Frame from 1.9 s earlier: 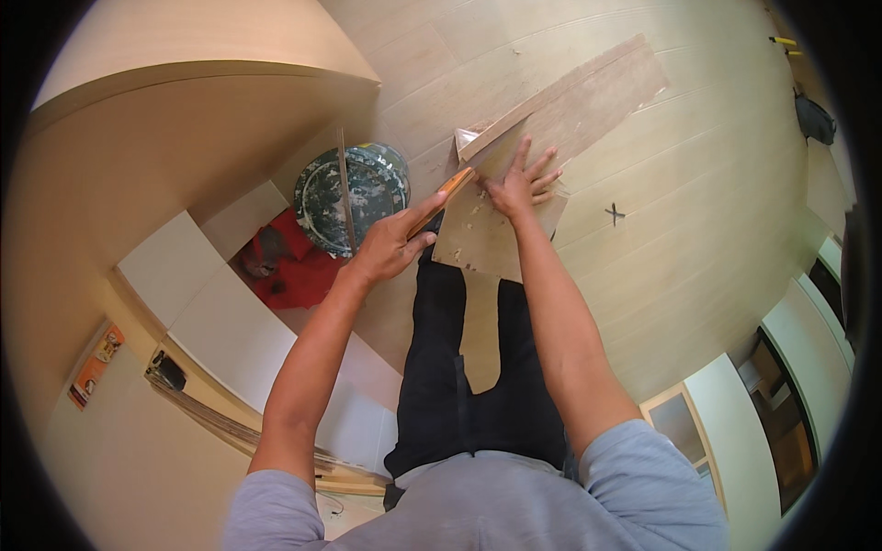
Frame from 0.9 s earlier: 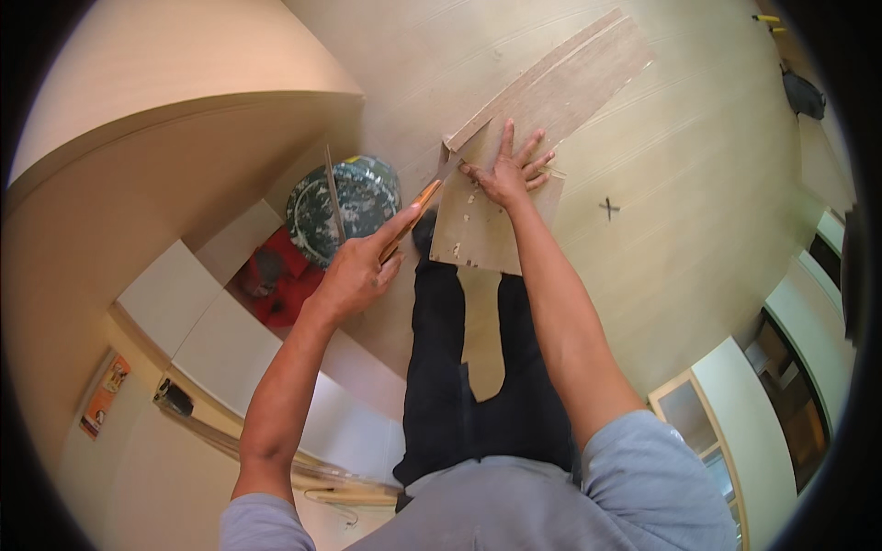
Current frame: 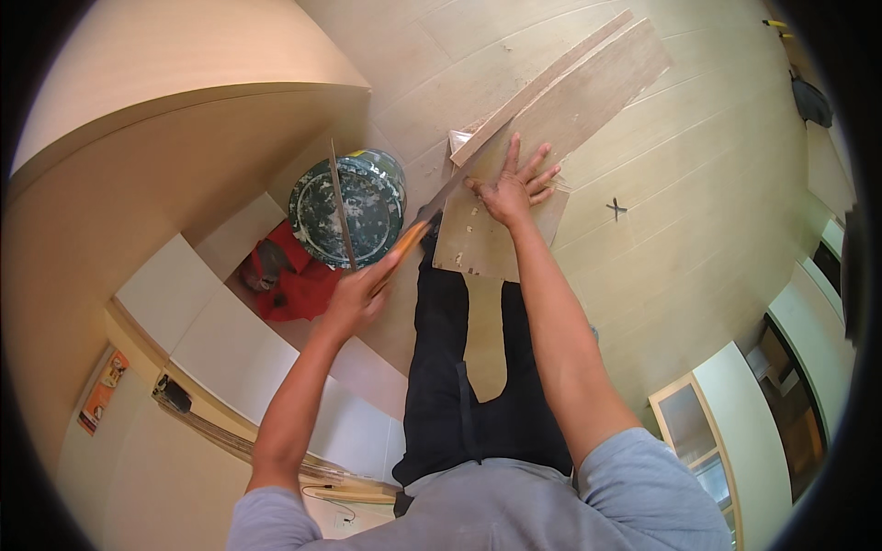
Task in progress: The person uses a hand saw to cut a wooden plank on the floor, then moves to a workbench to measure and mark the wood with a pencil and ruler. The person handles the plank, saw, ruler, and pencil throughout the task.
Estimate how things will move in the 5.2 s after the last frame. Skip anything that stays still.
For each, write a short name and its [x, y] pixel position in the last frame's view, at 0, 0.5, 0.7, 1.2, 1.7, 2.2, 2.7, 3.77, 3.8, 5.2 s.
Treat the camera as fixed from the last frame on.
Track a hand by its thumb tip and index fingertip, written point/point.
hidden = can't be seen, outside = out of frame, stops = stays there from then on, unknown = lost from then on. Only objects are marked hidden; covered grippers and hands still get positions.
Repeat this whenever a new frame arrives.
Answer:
hand saw with orange and black handle: [434, 207] [432, 201] [407, 213] [388, 276] [396, 291] [391, 315] [408, 363] [313, 509] [308, 505] [273, 469]
wide wooden plank: [575, 106] [575, 111] [570, 117] [572, 102] [517, 105] [513, 115] [488, 227] [486, 218] stops
left hand: [383, 288]/[394, 252] [381, 278]/[385, 240] [362, 317]/[354, 277] [391, 371]/[370, 338] [403, 382]/[381, 353] [410, 398]/[388, 371] [437, 417]/[409, 398] [363, 495]/[343, 501] [359, 492]/[339, 497] [325, 464]/[304, 469]

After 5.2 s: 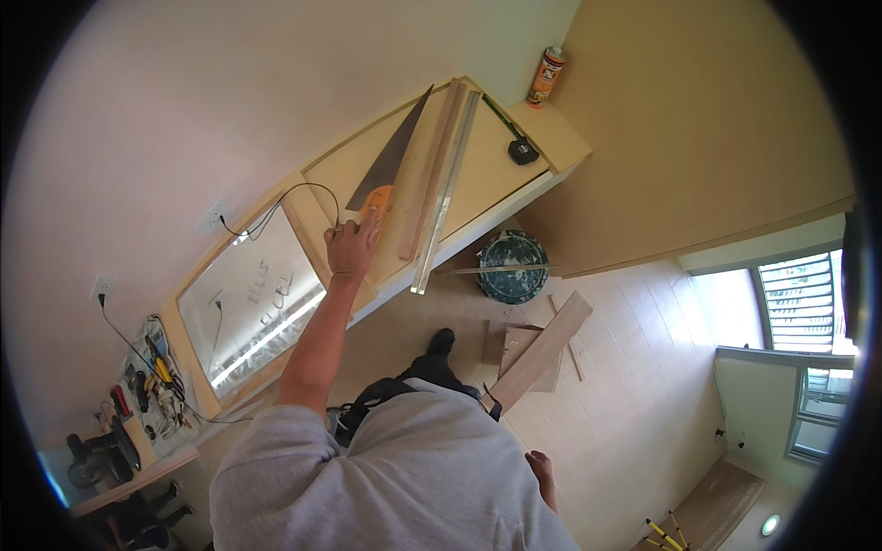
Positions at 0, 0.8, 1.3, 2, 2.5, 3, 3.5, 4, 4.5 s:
narrow wooden strip: [569, 346] [569, 346] [569, 346] [569, 346] [569, 346] [564, 332] [579, 340] [629, 375] [610, 392]
left hand: [374, 232]/[374, 208] [364, 227]/[362, 204] [431, 307]/[433, 289] [477, 456]/[472, 440] [495, 462]/[483, 440] [517, 462]/[504, 442] [515, 462]/[502, 443] [506, 453]/[498, 440] [570, 405]/[566, 395]
right hand: [524, 455]/[531, 450] [522, 443]/[527, 442] [529, 465]/[532, 463] [564, 469]/[567, 464] [570, 404]/[579, 397] [564, 382]/[568, 370] [578, 384]/[576, 375] [619, 421]/[617, 410] [611, 459]/[607, 449]

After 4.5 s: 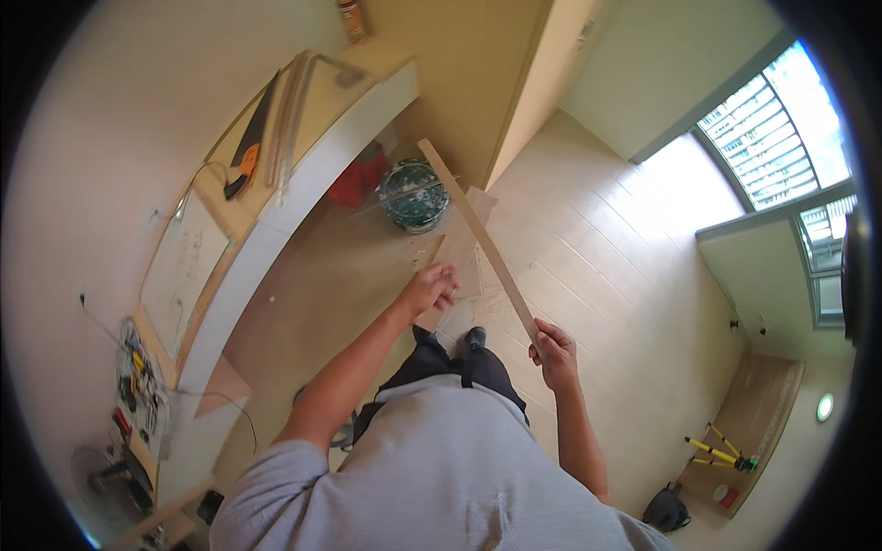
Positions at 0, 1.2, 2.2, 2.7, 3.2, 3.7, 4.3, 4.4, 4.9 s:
narrow wooden strip: [482, 237] [380, 236] [350, 193] [338, 183] [282, 130] stops
left hand: [454, 273]/[457, 270] [374, 234]/[378, 242] [361, 195]/[361, 200] [366, 205]/[368, 207] [280, 138]/[278, 140] [331, 186]/[330, 176] [333, 271]/[331, 274] [331, 259]/[331, 263] [327, 282]/[324, 285]
right hand: [541, 332]/[533, 323] [503, 288]/[503, 270] [429, 278]/[419, 291] [406, 263]/[397, 272] [500, 364]/[500, 366] [479, 391]/[476, 398] [482, 394]/[483, 393] [480, 398]/[484, 396] [474, 380]/[473, 380]

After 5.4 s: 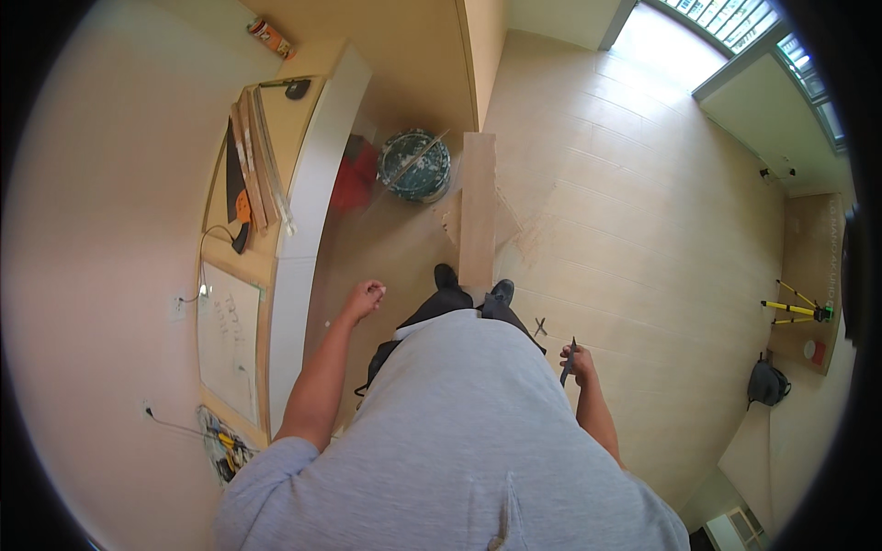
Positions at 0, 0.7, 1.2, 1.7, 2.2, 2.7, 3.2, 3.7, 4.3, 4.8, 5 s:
left hand: [384, 288]/[383, 290] [374, 333]/[373, 336] [361, 258]/[358, 253] [362, 231]/[363, 220] [270, 188]/[272, 187] [280, 192]/[280, 192] [281, 197]/[280, 200] [324, 243]/[322, 243] [318, 253]/[315, 253] [295, 246]/[291, 248] [306, 253]/[299, 252]
right hand: [564, 347]/[561, 349] [559, 332]/[558, 333] [520, 335]/[521, 334] [497, 355]/[497, 353] [509, 303]/[510, 303] [515, 338]/[517, 337] [510, 338]/[513, 337] [511, 310]/[512, 310] [521, 326]/[521, 327] [520, 311]/[520, 311] [518, 314]/[518, 313]

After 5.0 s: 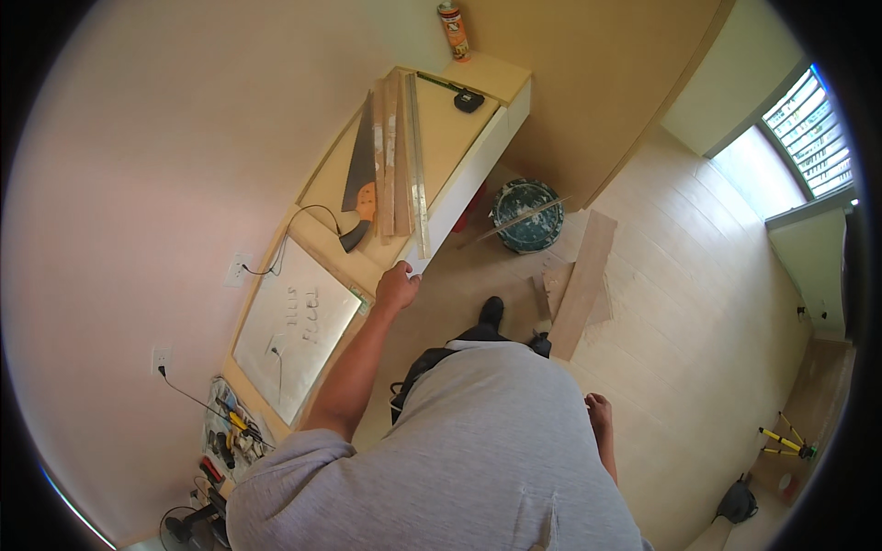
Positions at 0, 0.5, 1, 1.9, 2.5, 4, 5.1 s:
black tape measure with green blade: [467, 101] [467, 101] [467, 101] [467, 101] [467, 101] [553, 285] [567, 347]
left hand: [418, 276]/[408, 271] [402, 250]/[396, 250] [372, 232]/[369, 234] [452, 328]/[446, 317] [472, 165]/[451, 138] [552, 302]/[562, 267] [569, 341]/[565, 336]
right hand: [588, 395]/[586, 394] [589, 399]/[588, 399] [595, 398]/[594, 396] [609, 361]/[608, 361] [591, 420]/[590, 420] [572, 325]/[566, 318] [557, 359]/[559, 338]

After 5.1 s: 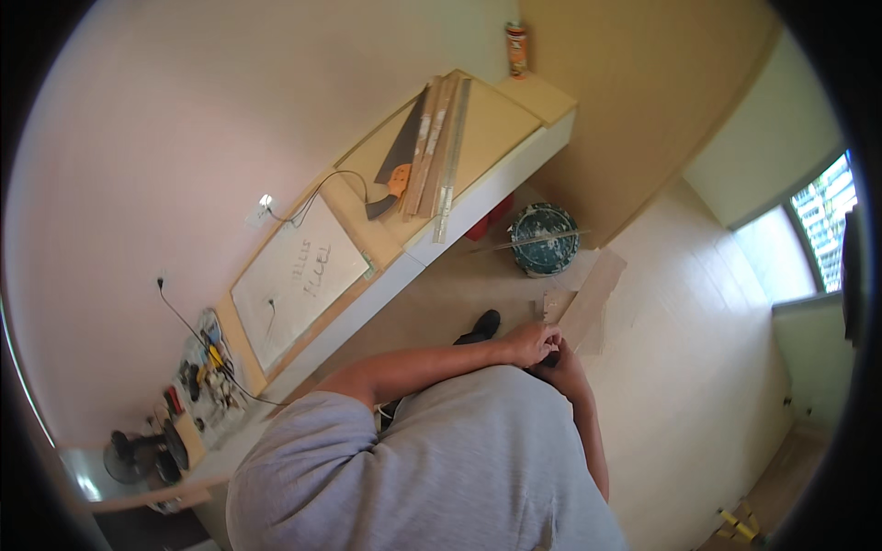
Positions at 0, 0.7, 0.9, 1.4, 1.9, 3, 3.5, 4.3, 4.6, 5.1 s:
wide wooden plank: [587, 300] [587, 300] [587, 300] [587, 300] [587, 300] [587, 300] [586, 305] [595, 309] [561, 242] [436, 153]
black tape measure with green blade: [550, 355] [539, 340] [553, 347] [554, 364] [566, 413] [549, 403] [548, 368] [587, 401] [584, 357] [459, 234]
yellow pencil: hidden [399, 200] [399, 200] [399, 200] [403, 196] [365, 217] [347, 238] [455, 337] [473, 322] [374, 242]
left hand: [553, 350]/[551, 344] [546, 331]/[543, 331] [535, 309]/[533, 309] [433, 225]/[432, 226] [406, 210]/[403, 215] [352, 228]/[352, 226] [341, 250]/[342, 241] [444, 351]/[448, 344] [467, 338]/[474, 332] [382, 264]/[387, 257]
right hand: [538, 365]/[544, 346] [530, 341]/[536, 336] [544, 351]/[548, 352] [549, 359]/[548, 368] [560, 408]/[555, 415] [553, 383]/[546, 389] [551, 350]/[546, 358] [588, 378]/[589, 383] [576, 331]/[579, 336] [453, 212]/[454, 221]

